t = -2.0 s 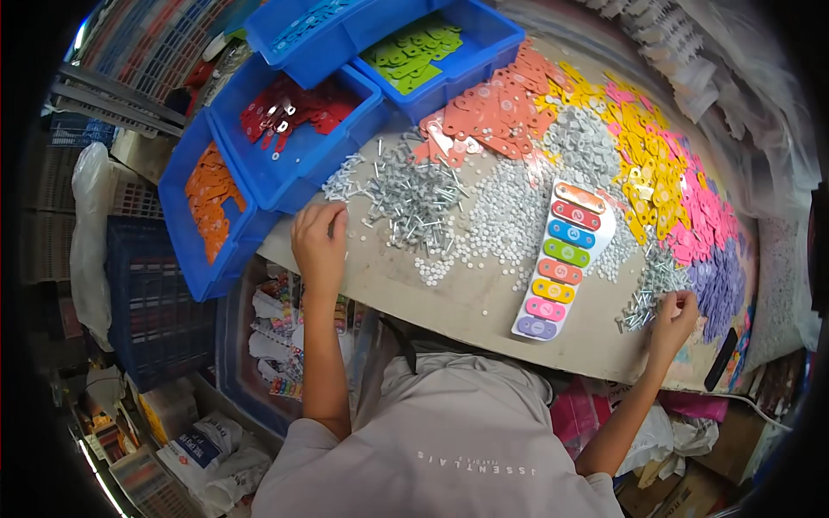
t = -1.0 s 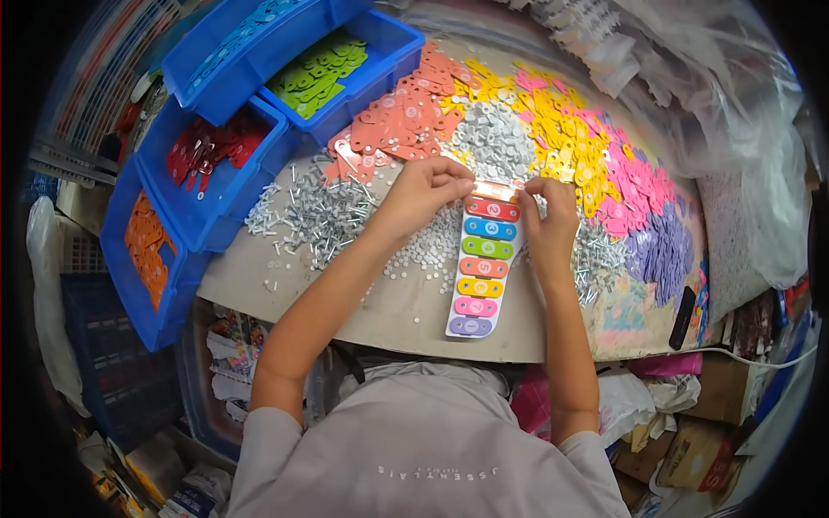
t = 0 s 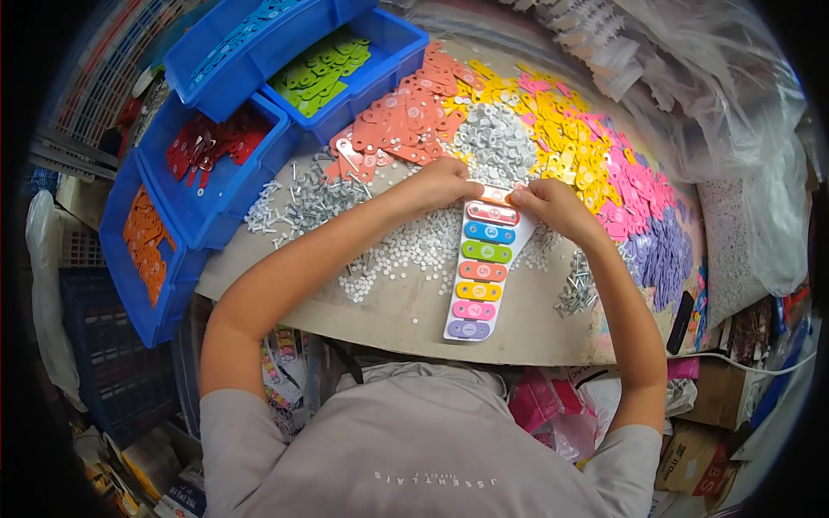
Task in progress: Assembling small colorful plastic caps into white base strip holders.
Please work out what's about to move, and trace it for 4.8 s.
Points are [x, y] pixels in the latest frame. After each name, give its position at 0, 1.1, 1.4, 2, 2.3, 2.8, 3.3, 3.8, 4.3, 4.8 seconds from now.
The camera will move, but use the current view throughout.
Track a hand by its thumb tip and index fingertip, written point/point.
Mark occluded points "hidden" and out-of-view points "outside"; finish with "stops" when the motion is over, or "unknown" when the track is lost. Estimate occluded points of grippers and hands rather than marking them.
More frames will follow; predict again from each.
small white plastic pin: hidden hidden hidden [348, 218] [450, 212] [478, 207] stops
small white plastic pin: hidden hidden hidden [530, 218] [515, 217] stops
left hand: [484, 188]/[467, 193] [279, 219]/[276, 214] [288, 223]/[287, 217] [343, 225]/[338, 218] [441, 214]/[446, 210] [478, 208]/[472, 206] [480, 208]/[463, 203] [452, 226]/[441, 214] [296, 244]/[294, 245] [283, 228]/[280, 229]
right hand: [510, 198]/[525, 209] [626, 262]/[627, 261] [634, 260]/[635, 263] [532, 225]/[537, 219] [519, 221]/[523, 218] [510, 216]/[527, 206] [500, 215]/[512, 195] [562, 232]/[566, 231] [622, 283]/[624, 280] [628, 283]/[632, 270]

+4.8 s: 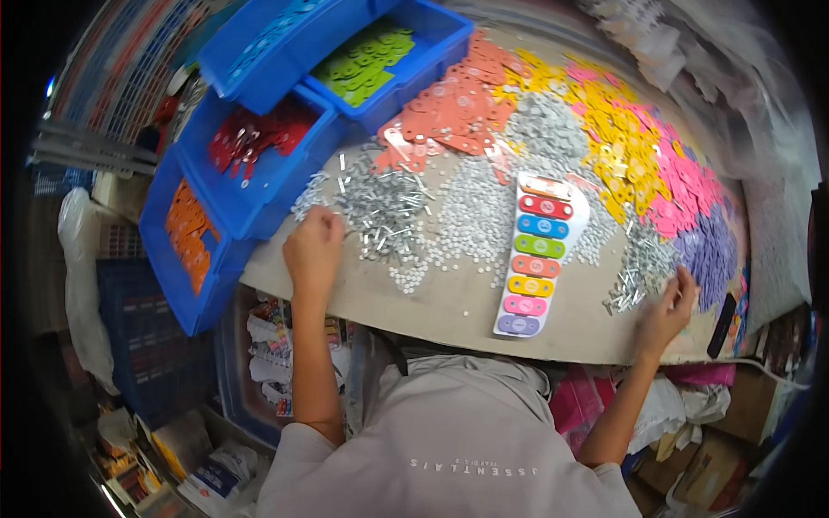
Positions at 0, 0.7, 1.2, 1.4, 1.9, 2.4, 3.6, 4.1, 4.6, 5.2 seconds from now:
left hand: [332, 220]/[328, 220] [472, 231]/[473, 220] [519, 219]/[521, 217] [521, 219]/[522, 216] [526, 222]/[505, 208] [532, 223]/[514, 197] [326, 234]/[323, 228] [332, 233]/[332, 224] [416, 267]/[414, 257] [477, 242]/[482, 237]
right hand: [675, 280]/[679, 267] [566, 231]/[571, 226] [557, 229]/[577, 235] [557, 226]/[580, 230] [556, 226]/[578, 205] [553, 227]/[570, 200] [602, 245]/[605, 239] [675, 276]/[675, 273] [683, 277]/[688, 277] [629, 253]/[624, 255]

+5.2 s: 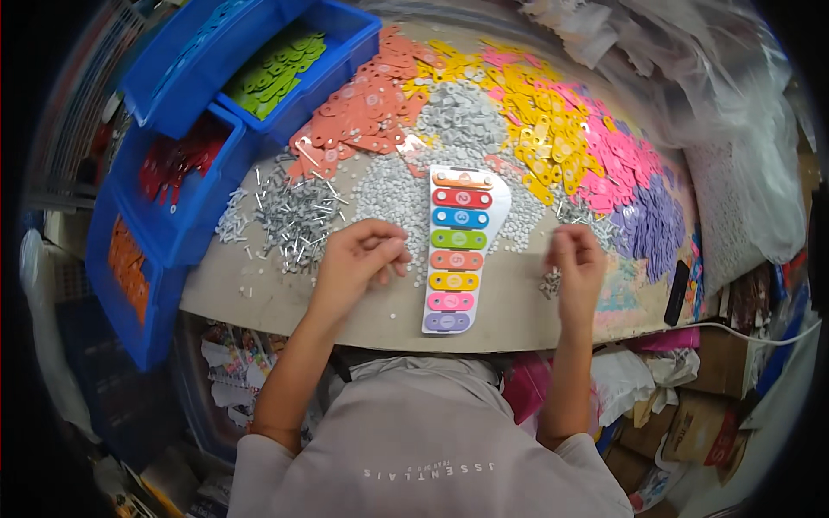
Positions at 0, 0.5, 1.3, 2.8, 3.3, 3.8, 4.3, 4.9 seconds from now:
small white plastic pin: [405, 238] [441, 234] hidden [439, 237] stops
left hand: [394, 243]/[400, 236] [438, 239]/[443, 235] [455, 240]/[446, 226] [334, 247]/[331, 234] [429, 261]/[435, 255] [449, 257]/[427, 234] [466, 258]/[454, 224] [349, 228]/[344, 219]
right hand: [562, 235]/[556, 237] [491, 237]/[490, 240] [485, 233]/[479, 235] [630, 247]/[631, 246] [493, 262]/[496, 258] [481, 259]/[491, 259] [477, 256]/[483, 275] [509, 249]/[507, 270]

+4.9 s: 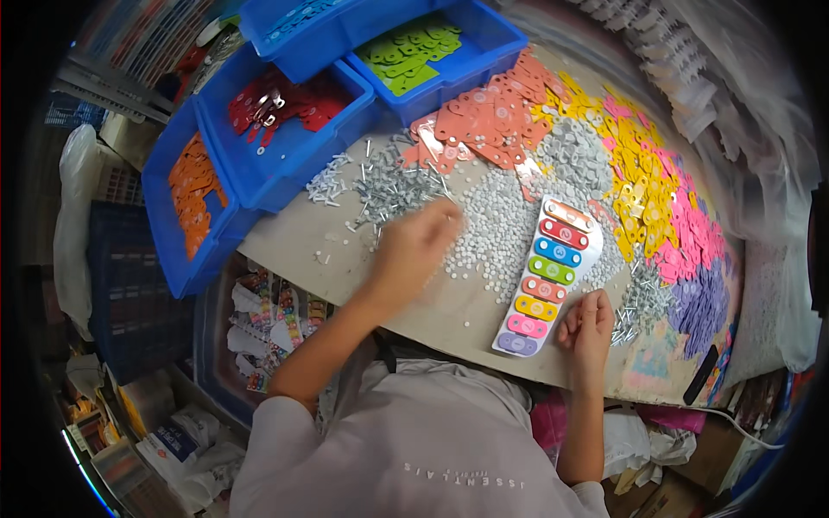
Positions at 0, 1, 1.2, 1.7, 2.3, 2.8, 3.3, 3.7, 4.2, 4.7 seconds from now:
left hand: [455, 228]/[449, 217] [320, 198]/[321, 194] [333, 200]/[332, 195] [502, 307]/[508, 301] [519, 305]/[510, 271] [523, 305]/[517, 271] [513, 289]/[506, 262] [306, 205]/[302, 200] [307, 202]/[304, 198] [417, 257]/[420, 249]
right hand: [584, 290]/[575, 309] [672, 311]/[676, 309] [671, 318]/[671, 317] [553, 320]/[555, 322] [550, 313]/[553, 311] [544, 309]/[541, 298] [566, 304]/[564, 304] [570, 305]/[568, 306] [667, 318]/[666, 317] [674, 303]/[674, 303]

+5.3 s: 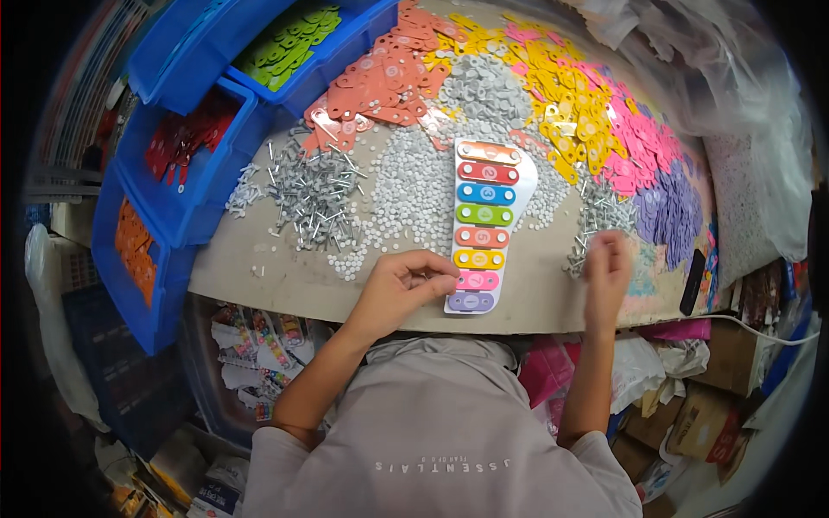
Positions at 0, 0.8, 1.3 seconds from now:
left hand: [450, 284]/[455, 272] [467, 282]/[456, 243] [478, 274]/[469, 240]
right hand: [595, 242]/[591, 245] [492, 283]/[497, 275] [491, 276]/[486, 276]

